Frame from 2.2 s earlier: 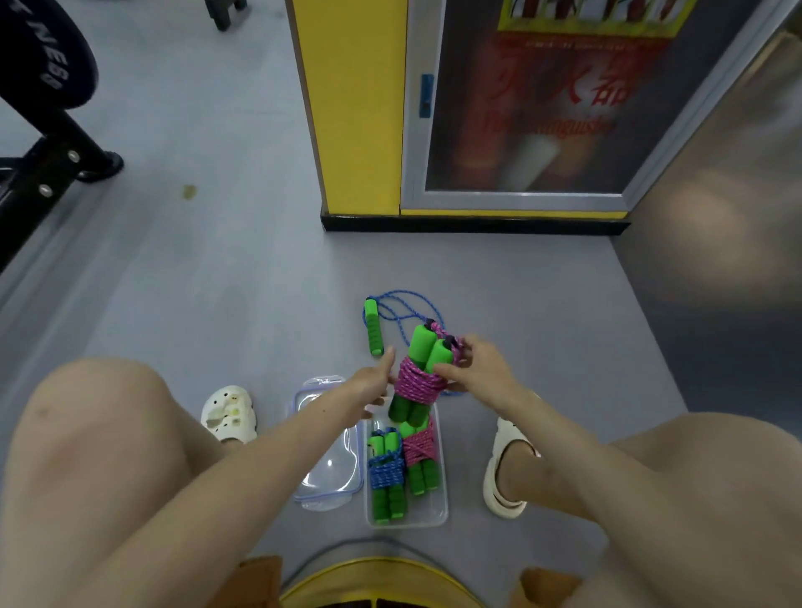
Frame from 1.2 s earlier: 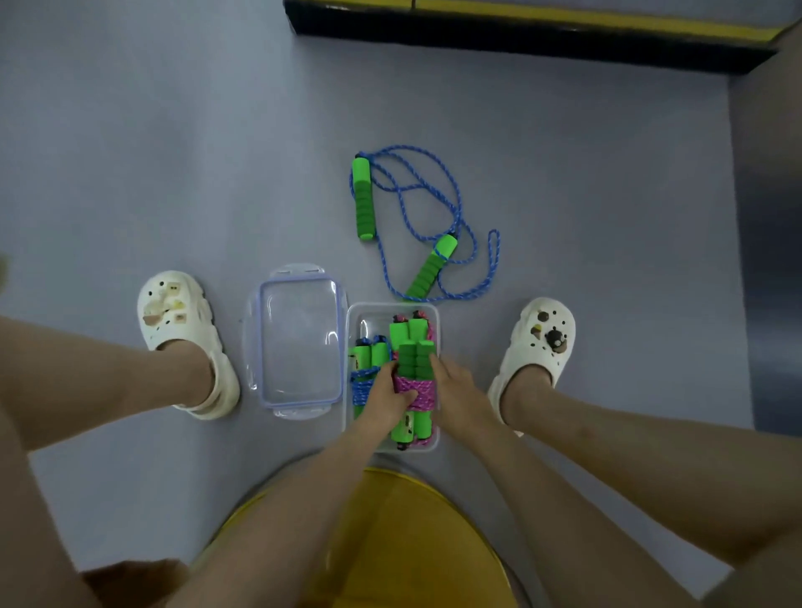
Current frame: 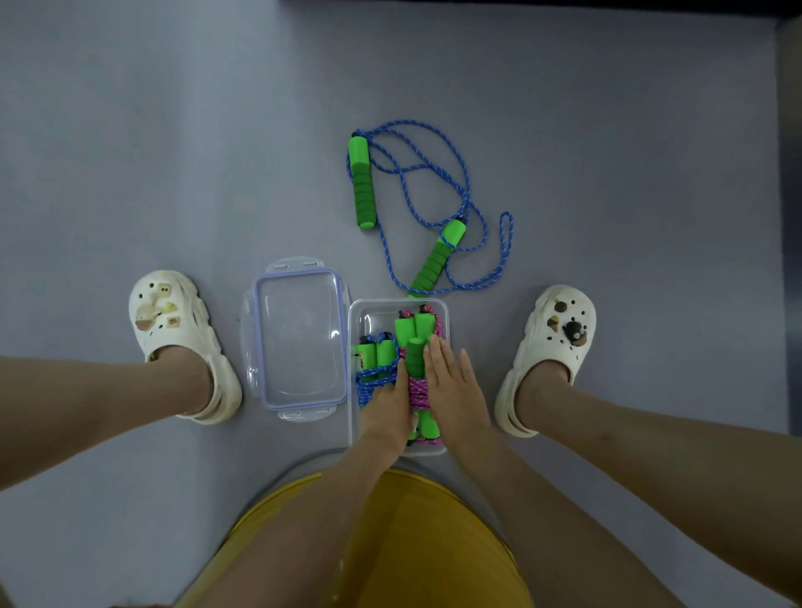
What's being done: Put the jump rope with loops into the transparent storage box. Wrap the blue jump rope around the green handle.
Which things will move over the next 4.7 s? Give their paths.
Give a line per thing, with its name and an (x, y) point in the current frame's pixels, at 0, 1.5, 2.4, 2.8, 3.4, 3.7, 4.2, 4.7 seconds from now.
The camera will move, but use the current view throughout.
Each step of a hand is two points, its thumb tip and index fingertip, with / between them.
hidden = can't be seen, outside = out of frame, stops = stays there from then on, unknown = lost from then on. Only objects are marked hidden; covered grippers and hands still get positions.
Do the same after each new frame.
blue jump rope with green handles: (420, 208) (425, 123) (306, 114) (277, 7) (287, 77) (297, 120) (313, 156) (288, 203)
left hand: (409, 406)/(397, 352) (359, 183)/(364, 159) (374, 186)/(333, 158) (342, 59)/(359, 104) (365, 130)/(348, 130) (386, 174)/(356, 137) (397, 237)/(406, 180) (351, 70)/(390, 164)
right hand: (433, 392)/(430, 345) (481, 218)/(481, 166) (456, 108)/(462, 73) (367, 105)/(352, 96) (375, 74)/(389, 91) (369, 105)/(368, 118) (416, 18)/(406, 64) (354, 62)/(357, 86)

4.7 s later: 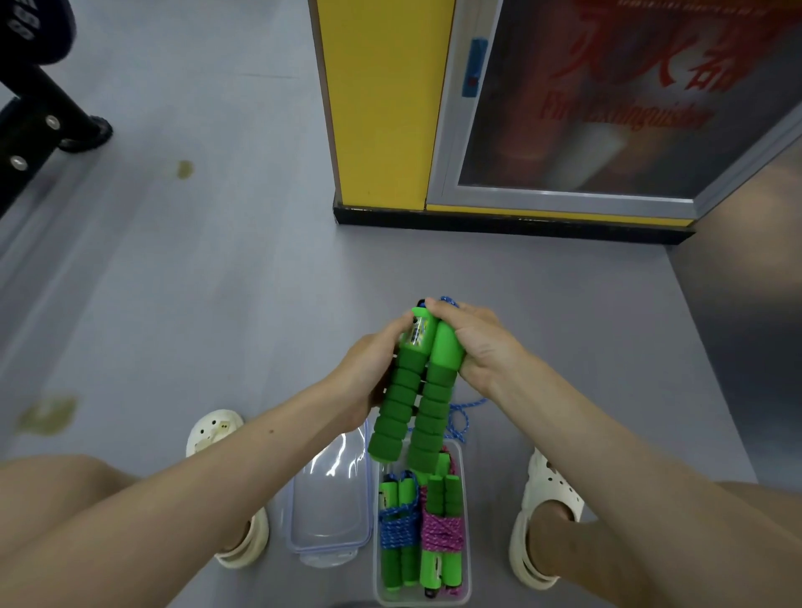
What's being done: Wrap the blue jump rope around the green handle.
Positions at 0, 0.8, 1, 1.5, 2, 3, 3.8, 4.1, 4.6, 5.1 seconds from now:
blue jump rope with green handles: (419, 386) (418, 377) (423, 380) (422, 366) (415, 363) (399, 342) (387, 328) (389, 325) (386, 327) (397, 322)
left hand: (423, 313)/(435, 352) (442, 393)/(437, 386) (446, 399)/(446, 391) (438, 382)/(445, 383) (425, 378)/(437, 381) (411, 344)/(423, 350) (406, 324)/(417, 334) (407, 324)/(416, 330) (410, 331)/(410, 329) (411, 342)/(398, 330)
right hand: (419, 305)/(418, 312) (435, 293)/(429, 303) (450, 300)/(439, 302) (475, 274)/(440, 287) (456, 286)/(428, 304) (455, 311)/(466, 300) (443, 307)/(436, 312) (457, 319)/(456, 311) (427, 331)/(430, 319) (429, 330)/(419, 356)

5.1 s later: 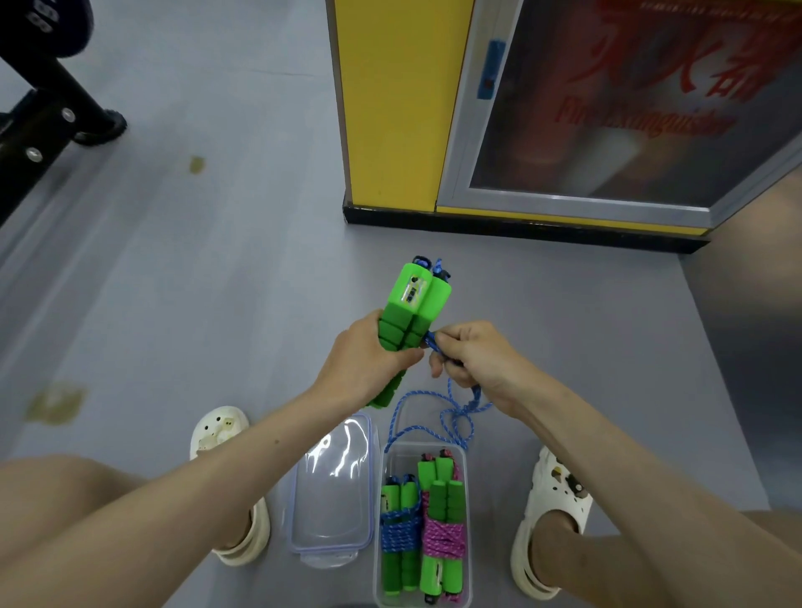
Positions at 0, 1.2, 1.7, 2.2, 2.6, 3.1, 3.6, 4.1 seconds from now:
blue jump rope with green handles: (407, 326) (439, 348) (441, 345) (435, 339) (436, 341) (428, 329) (415, 322) (418, 315)
left hand: (421, 347)/(408, 334) (449, 342)/(454, 361) (448, 343)/(456, 350) (456, 363)/(465, 355) (453, 348)/(465, 349) (444, 345)/(449, 340) (423, 346)/(423, 322) (389, 327)/(403, 265)
right hand: (439, 335)/(429, 362) (440, 302)/(448, 328) (440, 306)/(450, 329) (429, 293)/(424, 317) (434, 298)/(422, 320) (453, 273)/(429, 313) (450, 316)/(440, 336) (434, 331)/(424, 347)

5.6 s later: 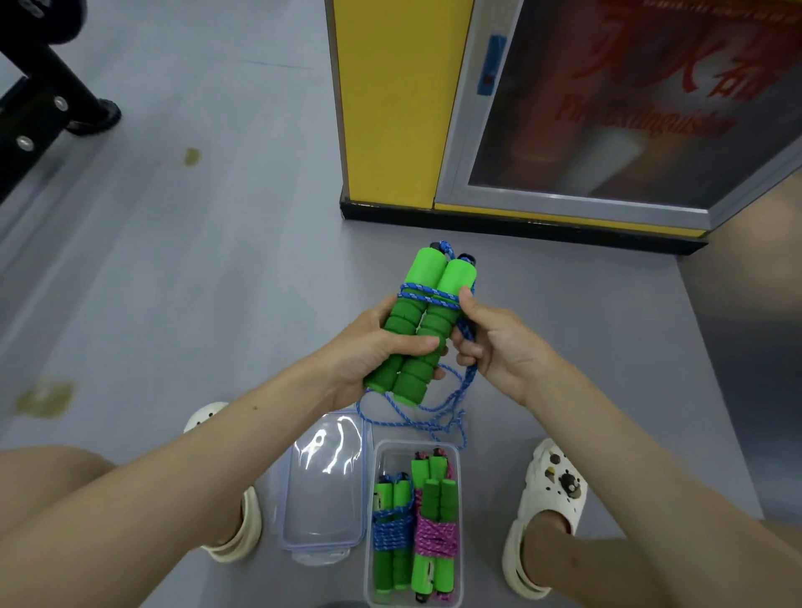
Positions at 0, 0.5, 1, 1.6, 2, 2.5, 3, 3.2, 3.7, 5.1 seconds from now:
blue jump rope with green handles: (424, 323) (410, 316) (421, 317) (436, 327) (416, 328) (420, 324) (413, 324) (416, 325) (440, 325) (413, 315)
left hand: (438, 345)/(442, 309) (408, 344)/(404, 285) (379, 336)/(414, 272) (439, 321)/(416, 282) (433, 351)/(424, 329) (412, 355)/(407, 300) (378, 341)/(382, 299) (369, 342)/(395, 287) (406, 367)/(418, 308) (409, 338)/(391, 300)
right hand: (453, 287)/(442, 317) (431, 340)/(426, 358) (421, 339)/(407, 352) (446, 302)/(446, 342) (435, 305)/(434, 352) (429, 352)/(426, 370) (422, 349)/(413, 365) (417, 338)/(407, 358) (434, 311)/(435, 347) (423, 345)/(412, 360)

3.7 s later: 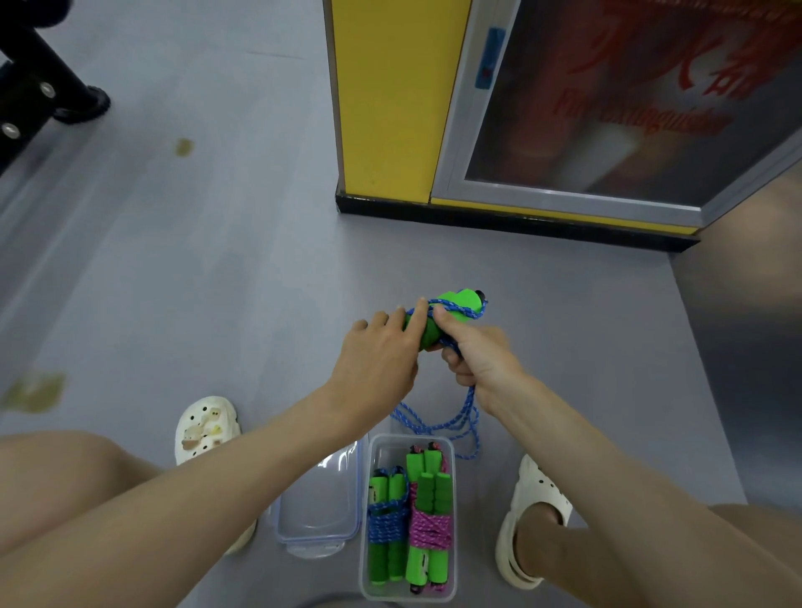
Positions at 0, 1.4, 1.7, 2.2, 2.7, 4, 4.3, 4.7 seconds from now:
blue jump rope with green handles: (437, 318) (410, 309) (419, 314) (444, 309) (416, 320) (421, 301) (445, 304) (432, 309)
left hand: (403, 360)/(416, 301) (406, 331)/(388, 294) (397, 337)/(399, 280) (434, 365)/(435, 281) (431, 349)/(425, 334) (401, 325)/(392, 272) (427, 354)/(430, 279) (431, 313)/(413, 287)
right hand: (432, 305)/(433, 340) (420, 339)/(409, 354) (416, 332)/(407, 357) (430, 301)/(431, 340) (432, 305)/(409, 334) (412, 324)/(409, 348) (424, 292)/(425, 336) (434, 297)/(421, 321)

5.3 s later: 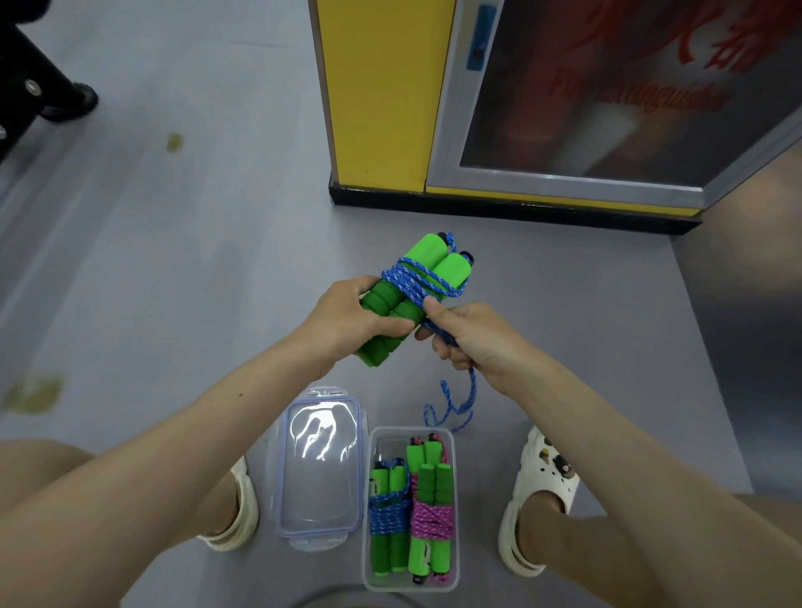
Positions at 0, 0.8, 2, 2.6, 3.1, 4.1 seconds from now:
left hand: (413, 323)/(404, 290) (379, 348)/(381, 285) (421, 319)/(406, 282) (402, 315)/(387, 259) (377, 355)/(386, 299) (423, 333)/(412, 309)
right hand: (423, 297)/(416, 338) (410, 325)/(397, 345) (430, 283)/(420, 336) (413, 324)/(406, 347) (415, 324)/(403, 346) (422, 293)/(405, 334)

